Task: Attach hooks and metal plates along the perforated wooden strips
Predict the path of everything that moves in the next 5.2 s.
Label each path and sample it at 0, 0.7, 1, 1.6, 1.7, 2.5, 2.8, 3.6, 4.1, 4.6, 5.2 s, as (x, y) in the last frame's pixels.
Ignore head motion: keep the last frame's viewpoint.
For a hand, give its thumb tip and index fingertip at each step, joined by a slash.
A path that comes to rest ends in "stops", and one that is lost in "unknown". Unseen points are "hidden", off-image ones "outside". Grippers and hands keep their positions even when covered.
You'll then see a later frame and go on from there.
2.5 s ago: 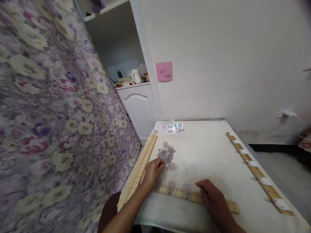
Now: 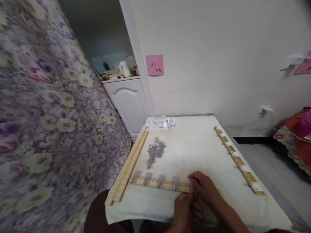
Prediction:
left hand: (192, 192)/(195, 198) (191, 192)/(196, 197) (192, 192)/(197, 197) (193, 191)/(197, 197) (193, 191)/(197, 197) (194, 190)/(197, 197) (194, 190)/(197, 197) (193, 196)/(196, 200) (200, 208)/(204, 212) (145, 165)/(145, 168) (143, 163)/(143, 165)
right hand: (193, 179)/(189, 179) (198, 182)/(192, 178) (200, 184)/(193, 179) (199, 186)/(194, 181) (199, 186)/(193, 181) (199, 187)/(193, 184) (199, 187)/(194, 185) (202, 177)/(198, 174) (216, 166)/(213, 165) (212, 169)/(210, 168) (211, 170)/(209, 168)

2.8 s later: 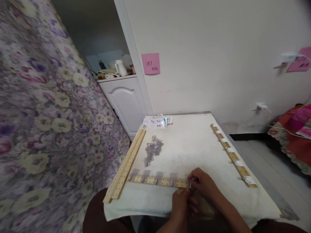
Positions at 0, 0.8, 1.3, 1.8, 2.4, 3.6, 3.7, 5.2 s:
clear adhesive hook: (147, 162) (147, 162) (147, 162) (146, 161) (144, 161) (195, 176) (193, 175) (209, 184)
left hand: (190, 186)/(193, 192) (189, 191)/(192, 195) (196, 202)/(199, 206) (142, 164)/(143, 167) (140, 162)/(140, 164) (188, 174)/(190, 177) (182, 173)/(187, 176) (208, 192)/(212, 195)
right hand: (195, 182)/(190, 181) (198, 173)/(194, 170) (211, 162)/(209, 161) (207, 165)/(206, 164) (206, 166)/(204, 164) (198, 171)/(193, 170) (196, 172)/(192, 169) (207, 176)/(199, 175)

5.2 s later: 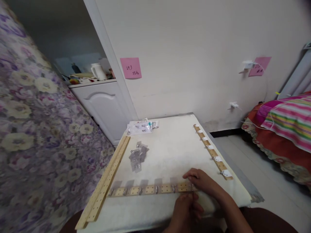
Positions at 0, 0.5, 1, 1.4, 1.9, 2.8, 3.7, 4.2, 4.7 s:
right hand: (190, 178)/(184, 178) (192, 178)/(184, 175) (193, 178)/(185, 176) (193, 180)/(185, 175) (192, 180)/(185, 176) (192, 182)/(186, 176) (195, 183)/(189, 176) stops

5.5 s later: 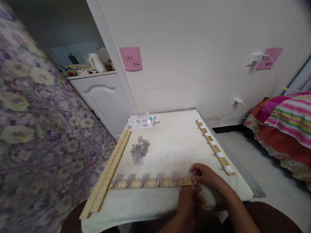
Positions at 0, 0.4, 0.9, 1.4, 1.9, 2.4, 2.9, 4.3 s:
clear adhesive hook: (195, 181) (194, 181) (194, 181) (194, 181) (194, 181) (194, 181) (194, 181) (189, 185)
left hand: (195, 188)/(200, 190) (196, 186)/(199, 190) (194, 186)/(198, 189) (194, 189)/(199, 190) (195, 196)/(199, 195) (194, 195)/(198, 195) (194, 193)/(198, 194) (132, 217)/(137, 216)
right hand: (195, 180)/(191, 174) (194, 179)/(191, 171) (194, 177)/(193, 172) (195, 180)/(193, 173) (193, 177)/(193, 175) (193, 175)/(192, 173) (193, 176)/(192, 172) (163, 199)/(156, 180)

